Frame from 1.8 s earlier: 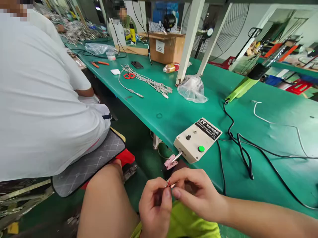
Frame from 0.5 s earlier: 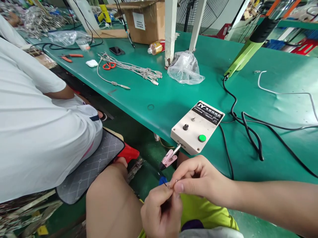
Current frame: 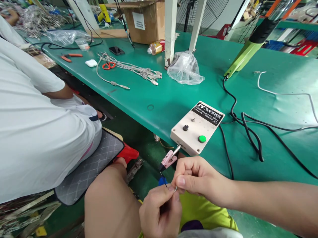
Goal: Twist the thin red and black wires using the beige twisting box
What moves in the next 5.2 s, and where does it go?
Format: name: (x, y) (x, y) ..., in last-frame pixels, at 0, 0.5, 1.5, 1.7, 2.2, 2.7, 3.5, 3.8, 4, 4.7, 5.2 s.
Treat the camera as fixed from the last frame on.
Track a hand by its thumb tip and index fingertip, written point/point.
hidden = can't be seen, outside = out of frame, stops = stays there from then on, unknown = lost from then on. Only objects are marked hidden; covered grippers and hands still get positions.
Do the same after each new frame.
cable with thin red, black and white wires: (172, 188) (169, 189) (168, 188) (166, 188) (169, 195) (165, 188) (166, 194) (168, 194) (173, 195) (167, 192) (169, 189)
left hand: (172, 190)/(175, 191) (171, 188)/(170, 191) (168, 186)/(167, 187) (167, 187)/(167, 186) (175, 193)/(170, 192) (167, 185)/(166, 187) (168, 190)/(167, 194) (169, 191)/(169, 193) (175, 193)/(174, 196) (159, 192)/(166, 191) (168, 189)/(168, 191)
right hand: (175, 184)/(179, 188) (169, 201)/(163, 193) (169, 188)/(163, 185) (170, 189)/(165, 186) (172, 217)/(169, 201) (169, 193)/(167, 187) (174, 213)/(168, 192) (176, 199)/(172, 192) (180, 198)/(181, 197) (174, 206)/(168, 188) (174, 199)/(169, 186)

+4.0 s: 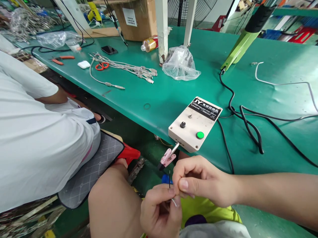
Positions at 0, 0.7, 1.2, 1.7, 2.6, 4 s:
cable with thin red, black and white wires: (172, 194) (166, 191) (169, 188) (174, 190) (170, 189) (154, 179)
left hand: (174, 192)/(174, 194) (159, 192)/(166, 190) (168, 187)/(168, 189) (172, 192)/(177, 190) (171, 189)/(171, 188) (155, 178)/(155, 183)
right hand: (178, 197)/(180, 195) (173, 205)/(167, 187) (173, 198)/(168, 185) (176, 191)/(175, 187) (170, 190)/(170, 184) (170, 153)/(171, 170)

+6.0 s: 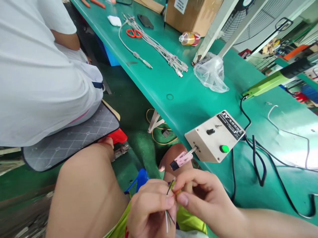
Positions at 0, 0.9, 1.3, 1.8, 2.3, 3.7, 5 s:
cable with thin red, black and white wires: (169, 194) (177, 192) (180, 194) (170, 186) (159, 173) (159, 173) (167, 187)
right hand: (175, 198)/(176, 195) (184, 194)/(183, 198) (182, 204)/(180, 202) (184, 174)/(179, 188) (187, 151)/(176, 161) unknown

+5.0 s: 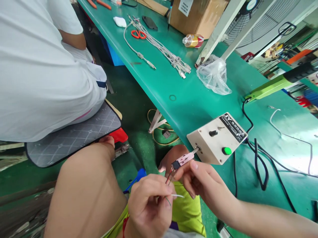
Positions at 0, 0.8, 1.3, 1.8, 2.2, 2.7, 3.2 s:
cable with thin red, black and white wires: (169, 186) (165, 169) (165, 169) (160, 171) (168, 187) (181, 192) (165, 171)
left hand: (169, 190)/(171, 195) (165, 174)/(169, 173) (165, 173)/(170, 172) (161, 175)/(164, 177) (166, 191)/(172, 194) (181, 216)/(185, 213) (164, 174)/(166, 174)
right hand: (186, 158)/(175, 182) (188, 154)/(175, 154) (205, 201)/(214, 209) (246, 186)/(241, 212) (174, 187)/(174, 187) (182, 184)/(183, 191) (188, 154)/(176, 167)

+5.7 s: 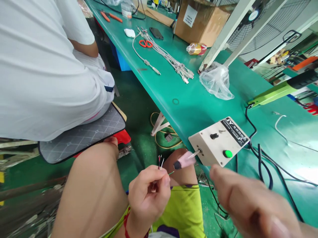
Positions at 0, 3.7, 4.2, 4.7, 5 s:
cable with thin red, black and white wires: (163, 171) (167, 178) (188, 215) (181, 192) (182, 194)
left hand: (163, 174)/(165, 177) (164, 173)/(164, 174) (191, 227)/(194, 227) (189, 194)/(186, 198) (186, 199)/(186, 205)

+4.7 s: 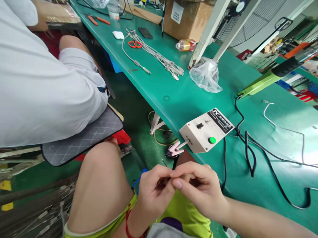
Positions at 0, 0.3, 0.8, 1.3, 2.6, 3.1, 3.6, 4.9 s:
cable with thin red, black and white wires: (170, 175) (171, 176) (177, 181) (167, 169) (158, 160) (160, 159) (151, 160) (166, 174)
left hand: (178, 176)/(176, 180) (175, 180)/(175, 185) (178, 183)/(179, 189) (168, 173)/(170, 175) (159, 159)/(160, 162) (159, 160)/(161, 163) (152, 158)/(153, 163) (167, 176)/(170, 179)
right hand: (171, 183)/(169, 177) (172, 180)/(170, 178) (180, 175)/(184, 188) (170, 171)/(172, 172) (180, 143)/(169, 145) (205, 188)/(197, 207) (209, 165)/(194, 169) (175, 148)/(167, 168)

